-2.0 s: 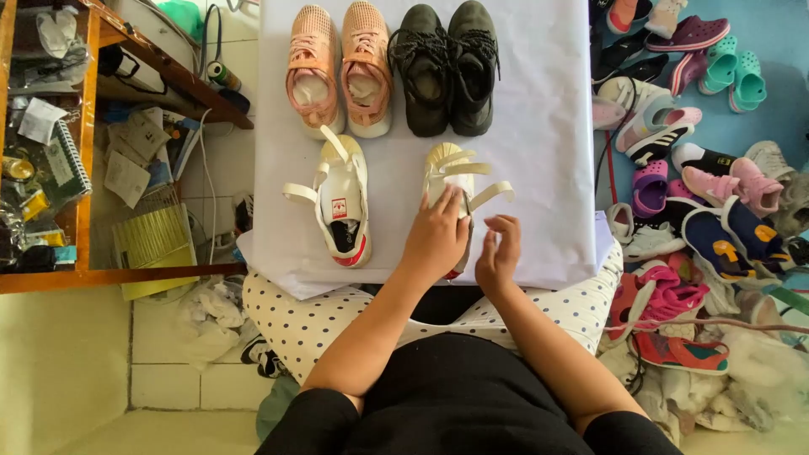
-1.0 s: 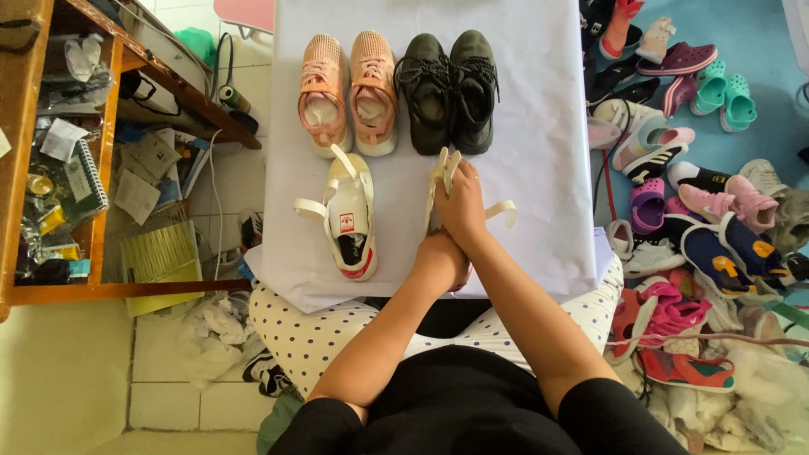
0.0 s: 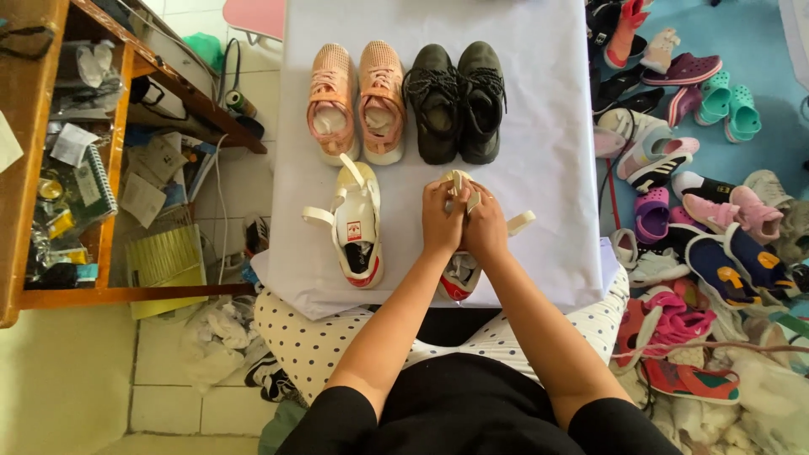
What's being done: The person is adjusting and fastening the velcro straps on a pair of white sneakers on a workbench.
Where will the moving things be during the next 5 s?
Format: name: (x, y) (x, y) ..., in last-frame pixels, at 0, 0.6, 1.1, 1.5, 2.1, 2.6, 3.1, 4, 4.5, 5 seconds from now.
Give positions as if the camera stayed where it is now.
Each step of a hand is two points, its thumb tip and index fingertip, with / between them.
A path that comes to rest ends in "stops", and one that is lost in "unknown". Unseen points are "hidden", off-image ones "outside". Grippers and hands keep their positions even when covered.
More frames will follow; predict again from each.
left hand: (467, 190)/(457, 185) (455, 190)/(455, 198) (466, 194)/(467, 186) (472, 200)/(461, 207) (454, 194)/(458, 194) (442, 195)/(438, 186) (447, 191)/(445, 183) (436, 197)/(436, 204) (429, 195)/(435, 201) (429, 194)/(433, 200)
right hand: (457, 198)/(458, 176) (461, 203)/(510, 169) (467, 202)/(506, 171) (482, 199)/(513, 171) (491, 190)/(492, 174) (457, 212)/(443, 198) (473, 196)/(460, 178) (460, 198)/(460, 190) (448, 202)/(449, 196) (446, 200)/(450, 186)

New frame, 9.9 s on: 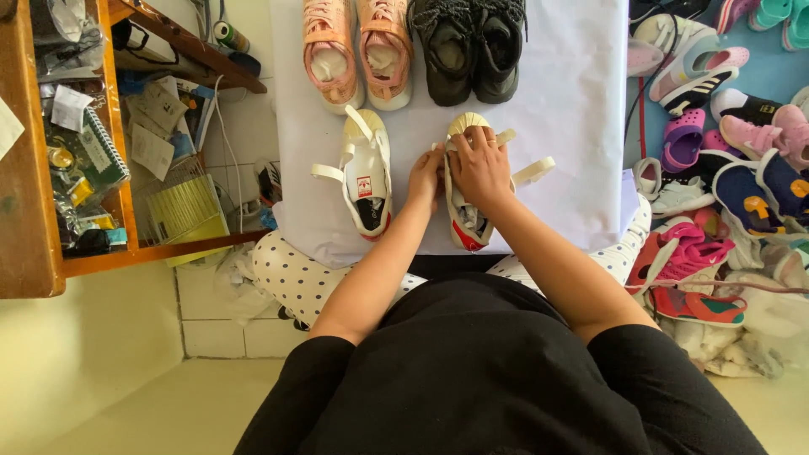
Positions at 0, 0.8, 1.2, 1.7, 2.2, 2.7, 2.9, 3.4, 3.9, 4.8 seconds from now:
left hand: (440, 146)/(445, 161) (430, 149)/(433, 163) (434, 149)/(436, 166) (434, 151)/(436, 167) (425, 149)/(430, 162) (432, 148)/(427, 162) (429, 149)/(422, 162) (421, 142)/(422, 152) (437, 145)/(434, 156) (448, 152)/(443, 145)
right hand: (452, 155)/(456, 143) (503, 144)/(490, 129) (473, 149)/(512, 109) (478, 159)/(485, 167) (459, 186)/(461, 182) (454, 190)/(439, 181) (452, 188)/(445, 183) (456, 189)/(453, 180) (478, 169)/(475, 160) (474, 180)/(478, 181)

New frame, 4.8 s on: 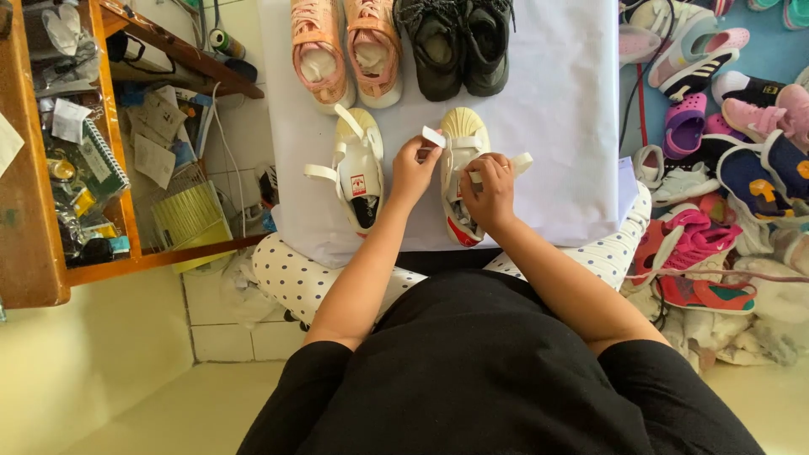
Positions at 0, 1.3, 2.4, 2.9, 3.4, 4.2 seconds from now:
left hand: (439, 145)/(434, 138) (455, 148)/(456, 137) (461, 148)/(474, 138) (465, 148)/(478, 148) (465, 154)/(475, 150) (455, 163)/(462, 155)

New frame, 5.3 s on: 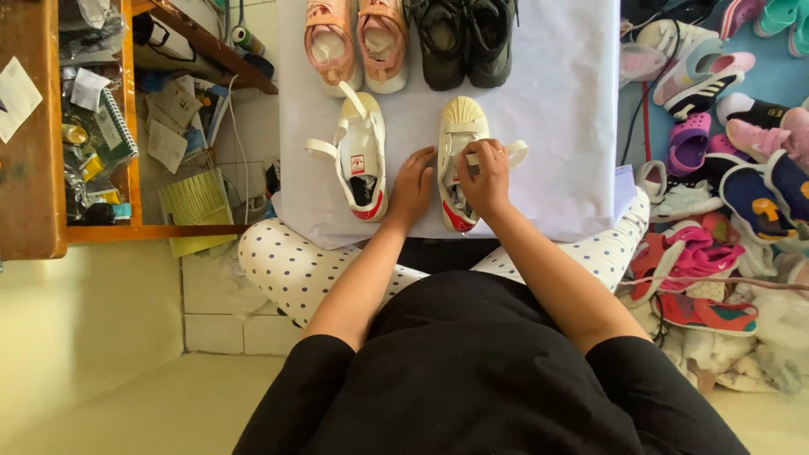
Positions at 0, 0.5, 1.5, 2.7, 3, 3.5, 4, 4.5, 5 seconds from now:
left hand: (428, 168)/(437, 153) (430, 163)/(438, 157) (428, 163)/(435, 159) (467, 143)/(459, 129) (451, 146)/(449, 147) stops
right hand: (462, 155)/(466, 155) (464, 153)/(471, 144) (480, 94)/(482, 102) (486, 121)/(483, 112) (467, 127)/(465, 118) (464, 145)/(463, 142) (462, 144)/(462, 141) (457, 144)/(461, 141) (462, 139)/(463, 139)

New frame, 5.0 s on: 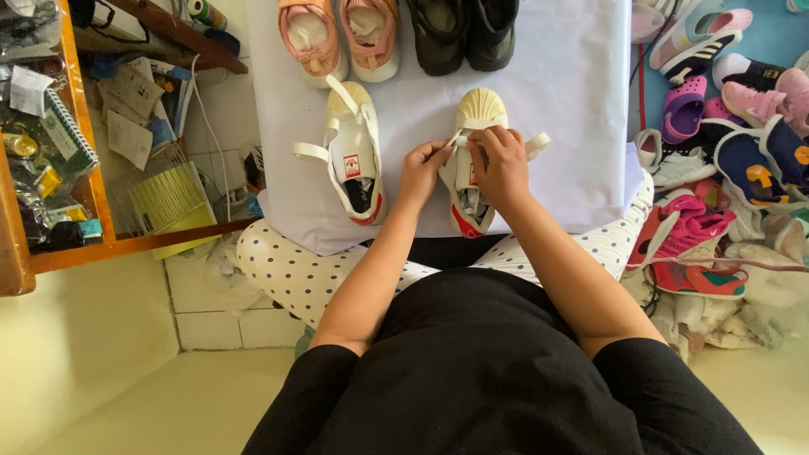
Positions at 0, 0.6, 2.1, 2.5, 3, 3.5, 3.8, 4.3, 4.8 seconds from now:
left hand: (454, 147)/(456, 143) (452, 138)/(449, 140) (448, 138)/(448, 155) (412, 122)/(416, 146) (437, 135)/(436, 163) (456, 140)/(452, 146) (469, 150)/(464, 139) (474, 151)/(471, 138) (475, 150)/(485, 142)
right hand: (469, 142)/(470, 141) (468, 147)/(469, 148) (463, 148)/(467, 135) (459, 153)/(470, 132) (479, 170)/(490, 169) (484, 165)/(498, 166) stops

